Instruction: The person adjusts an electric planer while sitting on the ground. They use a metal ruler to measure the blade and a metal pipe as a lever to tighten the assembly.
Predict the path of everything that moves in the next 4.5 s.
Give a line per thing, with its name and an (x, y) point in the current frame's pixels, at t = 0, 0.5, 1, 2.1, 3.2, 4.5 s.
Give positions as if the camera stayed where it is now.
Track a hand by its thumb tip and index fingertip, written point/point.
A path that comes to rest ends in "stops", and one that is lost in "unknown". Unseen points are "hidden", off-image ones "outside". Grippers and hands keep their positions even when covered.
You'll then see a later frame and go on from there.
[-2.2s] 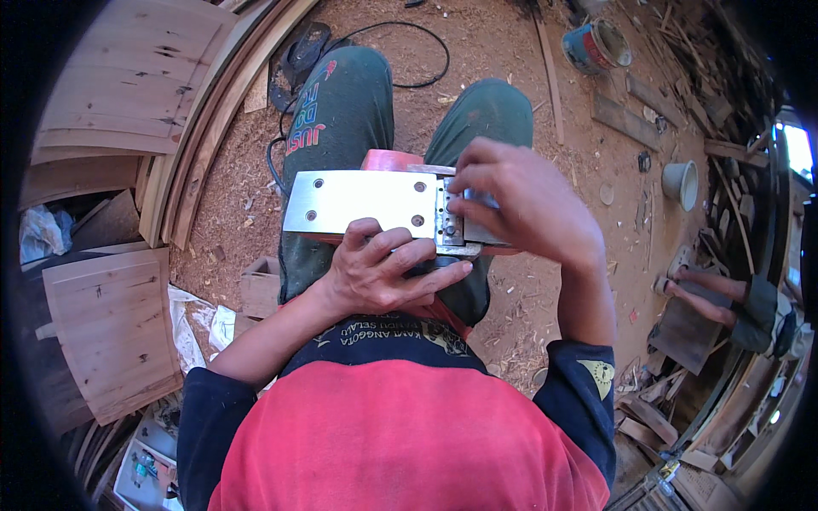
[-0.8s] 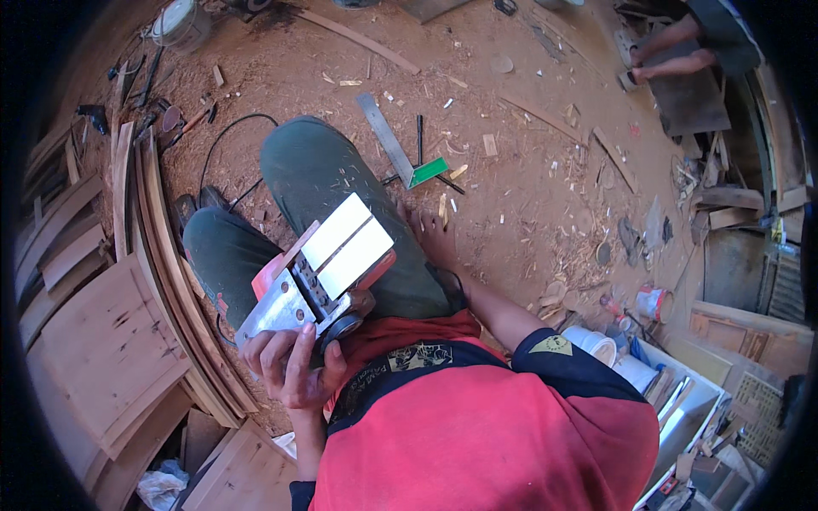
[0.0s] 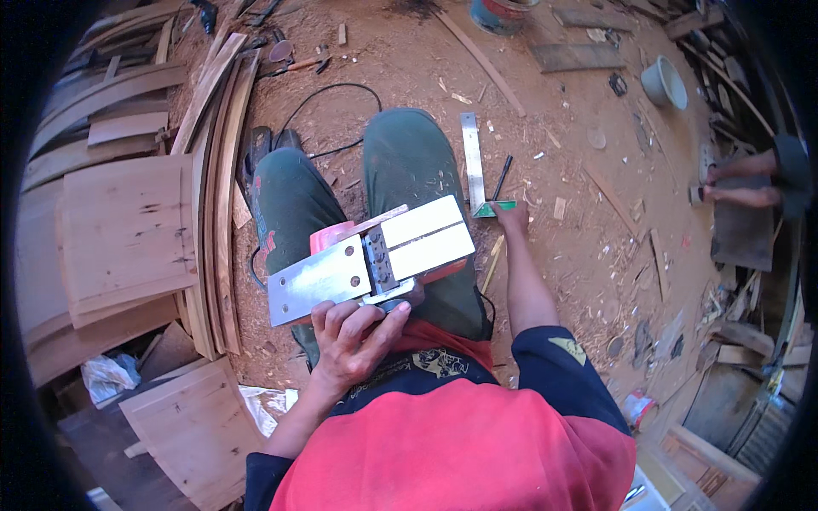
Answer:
steel try square ruler with green handle: (474, 174) (541, 104) (384, 201) (372, 222) stops
left hand: (395, 323)/(405, 309) (421, 318)/(395, 320) (420, 322)/(413, 308) (404, 326)/(411, 304) unknown
right hand: (491, 207)/(520, 206) (625, 144)/(619, 139) (510, 90)/(484, 91) (439, 112)/(427, 112) (441, 121)/(429, 118) (442, 128)/(432, 119)

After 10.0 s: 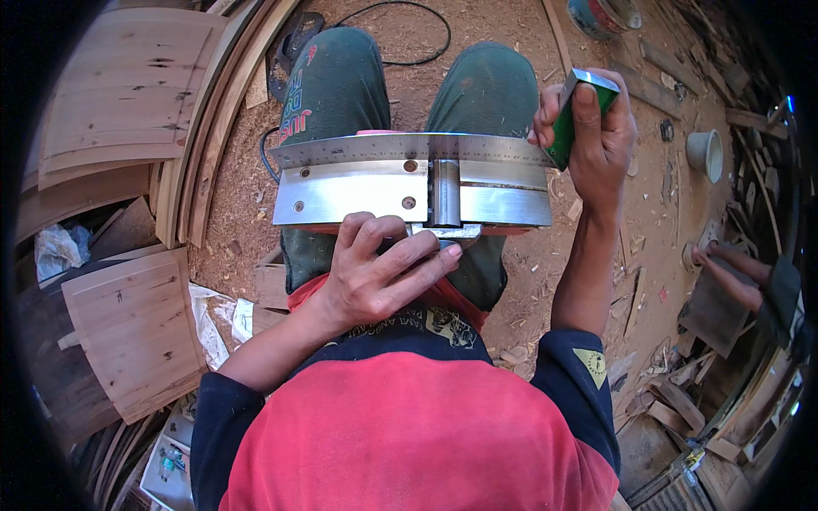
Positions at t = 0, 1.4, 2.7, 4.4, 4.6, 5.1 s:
steel try square ruler with green handle: (446, 146) (444, 192) stops
left hand: (433, 270)/(451, 254) (419, 277)/(448, 252) stops
right hand: (583, 90)/(568, 77) (624, 130)/(602, 108) (612, 144)/(592, 115) (603, 147)/(590, 117) (605, 146)/(591, 119) (610, 150)/(593, 120)

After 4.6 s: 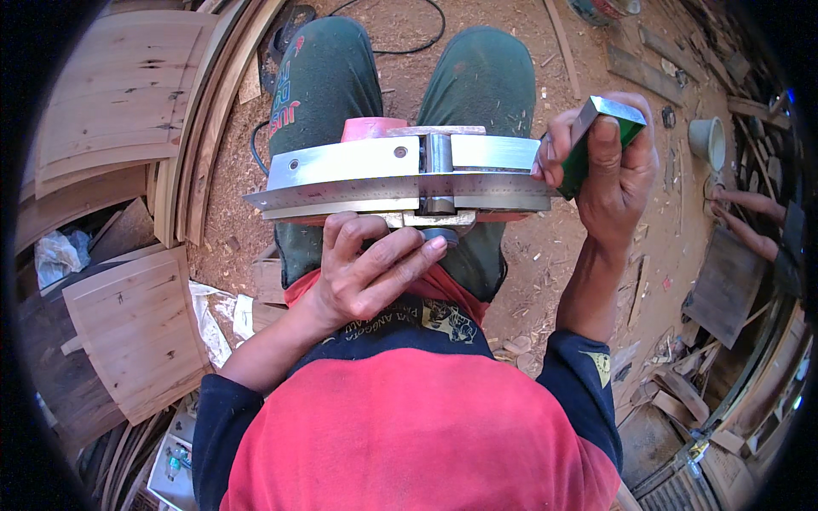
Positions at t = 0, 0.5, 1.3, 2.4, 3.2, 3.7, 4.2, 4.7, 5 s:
steel try square ruler with green handle: (437, 185) (439, 184) (438, 184) (439, 183) (583, 109) (566, 196) stops
black Y-shaped socket wrench: hidden hidden hidden hidden (545, 158) (545, 158) (556, 158) (543, 152) (563, 143)
left hand: (415, 266)/(439, 241) (412, 268)/(442, 241) (414, 267)/(441, 241) (411, 271)/(440, 244) (420, 260)/(440, 243) (411, 263)/(421, 240) (401, 260)/(425, 245) (414, 268)/(446, 250) (419, 268)/(450, 246)
right hand: (606, 129)/(591, 101) (612, 132)/(593, 101) (606, 131)/(591, 103) (603, 133)/(591, 107) (618, 176)/(612, 167) (559, 241)/(559, 245) (515, 162)/(520, 155) (516, 160)/(518, 152) (555, 147)/(562, 145)

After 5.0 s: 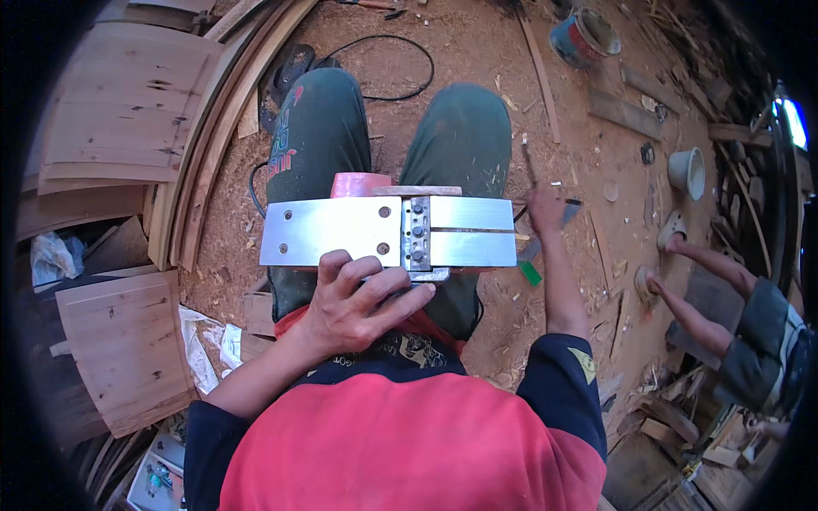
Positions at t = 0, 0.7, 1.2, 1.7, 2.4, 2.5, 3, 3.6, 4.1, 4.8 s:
red electric planer with silver sole: (386, 231) (392, 229) (397, 225) (401, 224) (386, 227) (385, 224) stops
black Y-shaped socket wrench: (536, 194) (625, 133) (626, 94) (649, 102) (523, 74) (495, 81) (423, 101) (420, 106) (461, 89) (435, 105)
left hand: (400, 308)/(428, 290) (381, 283)/(370, 241) (386, 276)/(368, 215) (381, 276)/(368, 216) (405, 290)/(383, 187) (403, 283)/(380, 183) (401, 273)/(380, 184) (404, 275)/(393, 185) (406, 278)/(409, 205) (406, 278)/(411, 209)
right hand: (536, 192)/(543, 190) (639, 103)/(620, 100) (608, 79)/(607, 81) (579, 90)/(596, 65) (472, 66)/(494, 36) (439, 82)/(455, 44) (371, 124)/(364, 90) (364, 136)/(352, 102) (397, 113)/(397, 71) (375, 134)/(372, 96)

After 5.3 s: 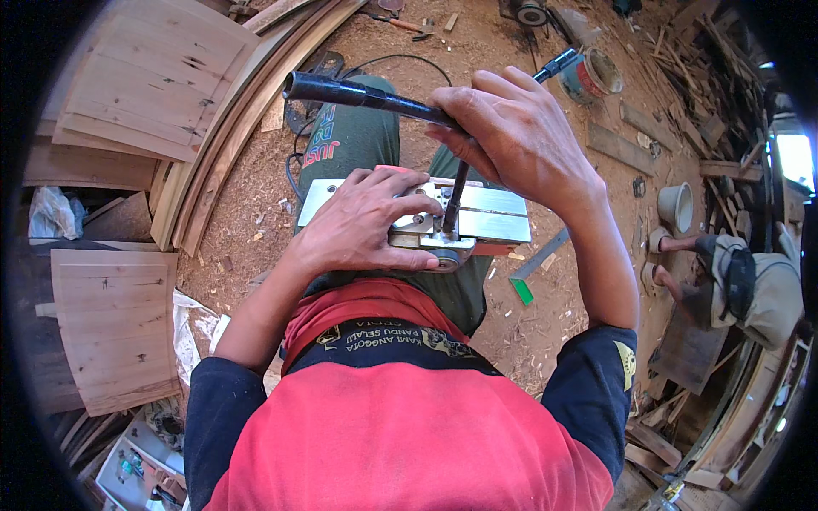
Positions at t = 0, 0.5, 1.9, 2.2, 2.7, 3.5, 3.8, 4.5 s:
black Y-shaped socket wrench: (473, 120) (468, 121) (464, 117) (479, 86) (464, 92) (452, 91) stops
right hand: (430, 139)/(434, 110) (429, 142)/(431, 112) (423, 139)/(437, 108) (442, 113)/(448, 81) (432, 116)/(436, 82) (424, 116)/(424, 80) stops

